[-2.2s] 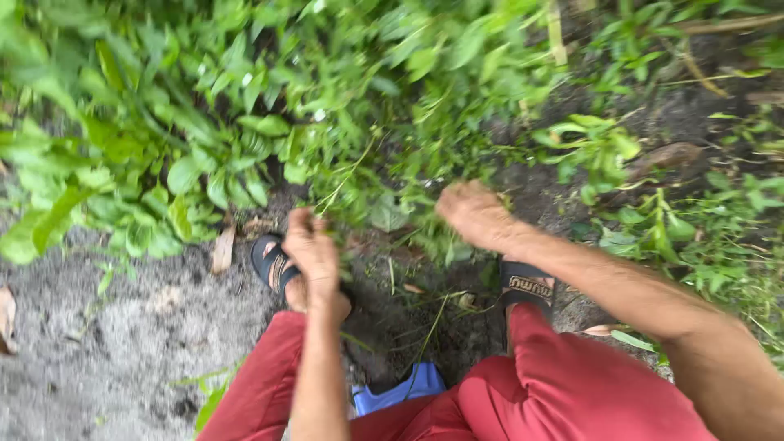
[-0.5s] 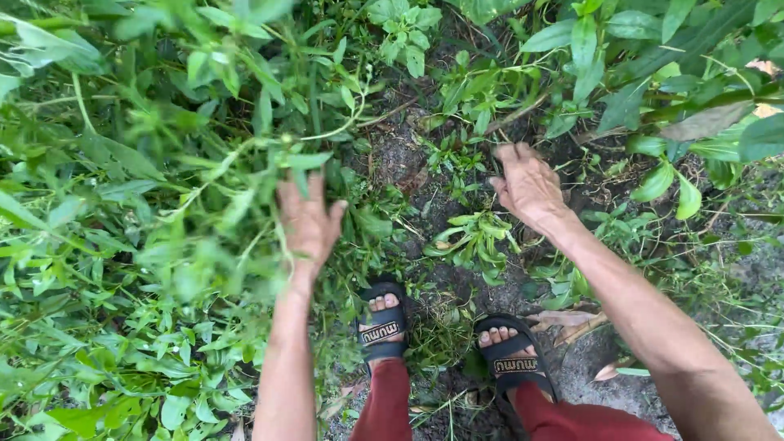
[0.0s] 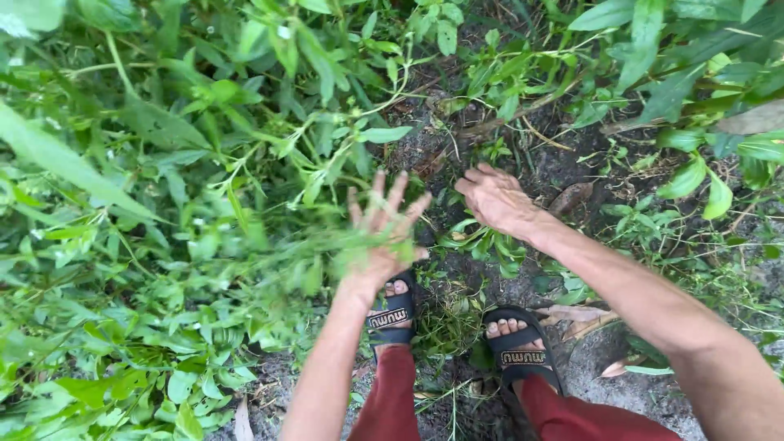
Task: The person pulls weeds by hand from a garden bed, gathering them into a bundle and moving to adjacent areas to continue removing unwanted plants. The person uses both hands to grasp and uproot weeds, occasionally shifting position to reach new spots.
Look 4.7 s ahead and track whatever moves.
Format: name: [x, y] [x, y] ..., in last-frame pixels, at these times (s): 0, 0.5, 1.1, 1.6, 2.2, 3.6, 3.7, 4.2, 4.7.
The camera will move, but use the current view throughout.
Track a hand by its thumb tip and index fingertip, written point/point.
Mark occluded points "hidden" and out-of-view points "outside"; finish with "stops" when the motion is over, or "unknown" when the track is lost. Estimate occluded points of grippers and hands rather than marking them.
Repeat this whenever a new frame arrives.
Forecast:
clump of tall leafy weeds: hidden hidden hidden hidden hidden [332, 76] [311, 91] [373, 99] [326, 126]
left hand: [430, 254]/[425, 190] [341, 236]/[332, 214] [208, 206]/[170, 194] [200, 220]/[172, 202] [207, 243]/[196, 229] [267, 280]/[252, 282] [261, 282]/[244, 280] [341, 291]/[314, 258] [313, 296]/[294, 266]
right hand: [468, 208]/[465, 197] [394, 204]/[358, 166] [409, 203]/[399, 200] [294, 171]/[296, 167] [439, 119]/[436, 104] [304, 143]/[302, 124] [303, 160]/[285, 125] [314, 136]/[307, 133] [268, 191]/[296, 196]

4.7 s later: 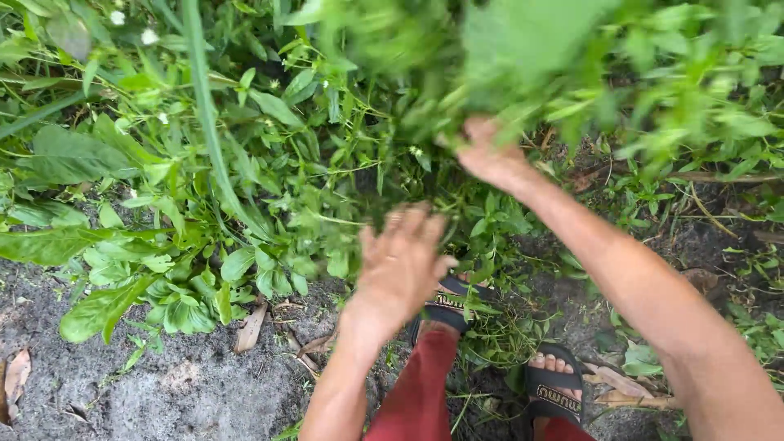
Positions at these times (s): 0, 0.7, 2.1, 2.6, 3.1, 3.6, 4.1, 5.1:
bundle of green weeds: hidden hidden hidden hidden hidden hidden [557, 216] [556, 195]
clump of tall leafy weeds: [539, 92] [641, 31] [650, 75] [668, 122] [665, 137] [660, 189] [697, 202] [647, 208]
left hand: [449, 256]/[435, 217] [416, 199]/[406, 159] [431, 219]/[415, 182] [494, 195]/[482, 178] [513, 116]/[515, 123] [489, 118]/[489, 118] [566, 236]/[567, 258] [584, 194]/[580, 227]
right hand: [440, 130]/[456, 148] [552, 54]/[560, 33] [535, 65]/[525, 79] [532, 105]/[518, 118] [556, 105]/[533, 120] [574, 165]/[550, 186] [666, 190]/[621, 195] [728, 267]/[759, 238]

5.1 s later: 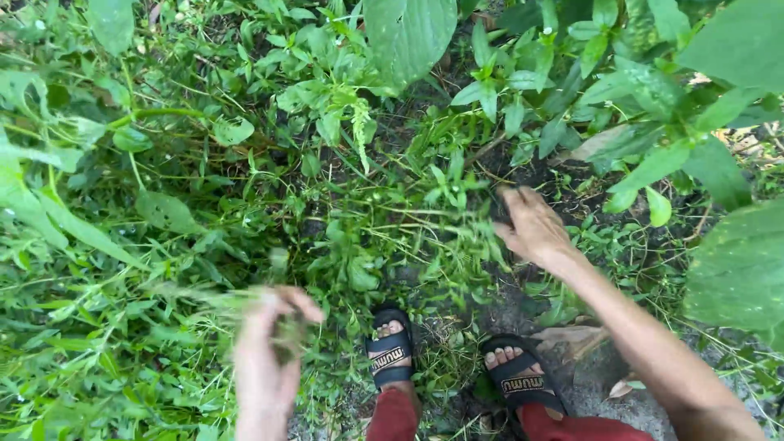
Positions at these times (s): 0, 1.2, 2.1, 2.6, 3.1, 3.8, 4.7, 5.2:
bundle of green weeds: [257, 309] [259, 241] [378, 244] [392, 273] [358, 287] [271, 304] [353, 259] [365, 215]
left hand: [278, 293]/[296, 310] [278, 256]/[260, 247] [401, 239]/[406, 240] [423, 251]/[408, 269] [382, 278]/[392, 269] [308, 291]/[309, 293] [374, 247]/[381, 248] [383, 209]/[398, 220]
right hand: [494, 223]/[497, 192] [473, 162]/[480, 148] [393, 212]/[398, 230] [433, 280]/[441, 294] [408, 374]/[418, 370] [426, 248]/[413, 229] [408, 173]/[396, 141] [416, 199]/[397, 165]

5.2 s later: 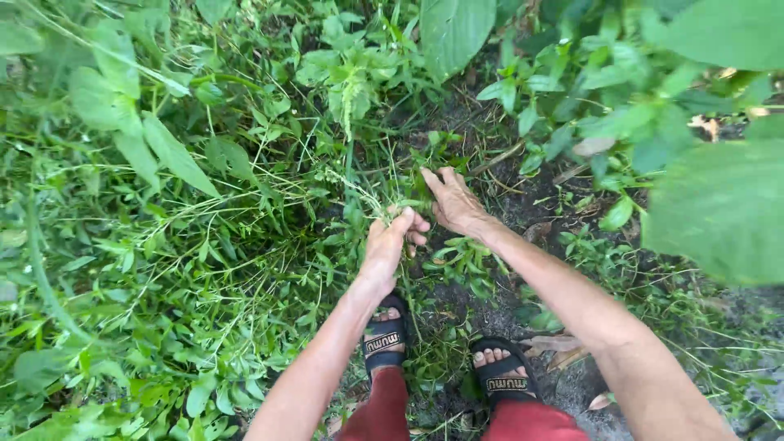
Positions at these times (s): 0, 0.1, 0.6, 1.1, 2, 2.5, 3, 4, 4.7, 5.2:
bundle of green weeds: [390, 213] [382, 213] [412, 221] [390, 154] [391, 161] [404, 170] [389, 185] [385, 190] [355, 193] [335, 175]
left hand: [407, 210]/[419, 223] [406, 213]/[416, 226] [431, 225]/[440, 237] [419, 153]/[421, 158] [407, 158]/[413, 166] [422, 163]/[432, 172] [411, 181]/[421, 183] [399, 183]/[410, 187] [352, 175]/[369, 181] [331, 156]/[343, 158]
right hand: [435, 208]/[423, 172] [441, 206]/[430, 174] [477, 203]/[478, 165] [415, 200]/[406, 171] [512, 114]/[537, 93] [493, 134]/[483, 136] [410, 214]/[405, 216] [524, 136]/[521, 133] [355, 179]/[363, 183] [472, 128]/[473, 135]

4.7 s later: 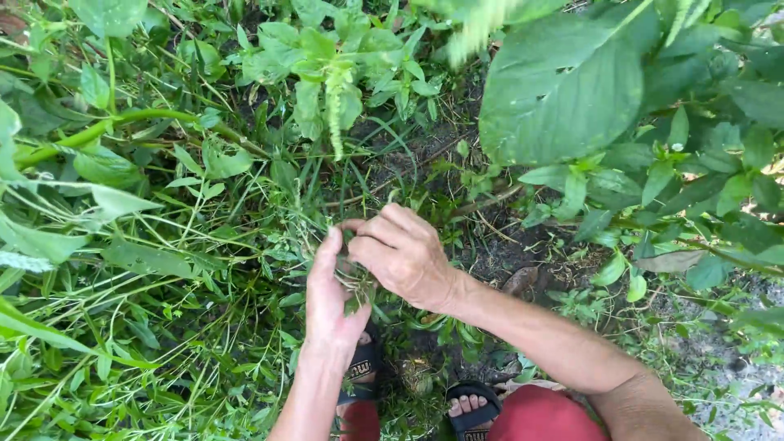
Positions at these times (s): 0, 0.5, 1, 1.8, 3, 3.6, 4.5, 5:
bundle of green weeds: [337, 255] [313, 239] [309, 240] [361, 240] [288, 250] [303, 248] [328, 235] [328, 236]
weed with long tan stem: hidden hidden hidden hidden hidden hidden [399, 169] [409, 150]
left hand: [333, 227]/[353, 231] [308, 214]/[324, 213] [297, 215]/[312, 216] [371, 217]/[382, 210] [284, 230]/[301, 237] [318, 234]/[333, 254] [352, 235]/[367, 247] [349, 237]/[356, 246]
right hand: [340, 246]/[350, 248] [474, 161]/[472, 166] [516, 147]/[509, 151] [436, 208]/[430, 225] [471, 164]/[460, 169] [456, 233]/[448, 248] [454, 122]/[465, 126] [504, 107]/[502, 112]

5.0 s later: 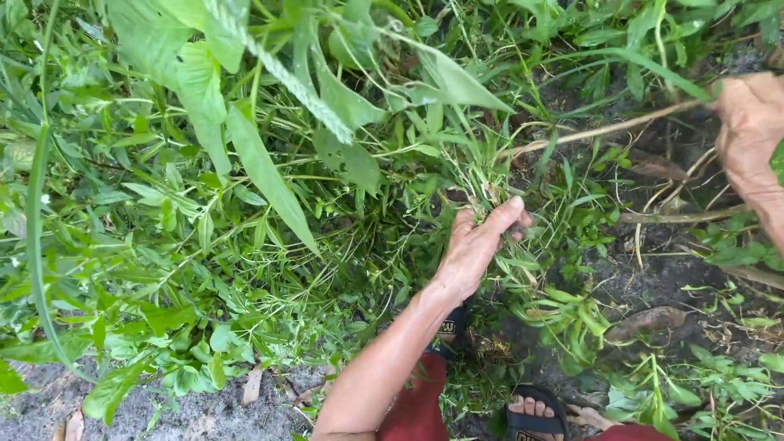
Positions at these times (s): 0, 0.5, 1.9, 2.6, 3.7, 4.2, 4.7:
bundle of green weeds: [488, 196] [497, 199] [454, 193] [500, 204] outside [35, 348] outside
weed with long tan stem: [582, 135] [610, 119] [529, 223] [539, 204] hidden hidden hidden
left hand: [516, 205]/[508, 216] [527, 213]/[503, 218] [474, 178]/[457, 199] [555, 194]/[568, 208] outside unknown
right hand: [744, 115]/[731, 122] [744, 72]/[736, 63] [581, 244]/[611, 250] [538, 248]/[546, 215] [572, 248]/[561, 236] [531, 255]/[520, 255] [457, 288]/[447, 283]

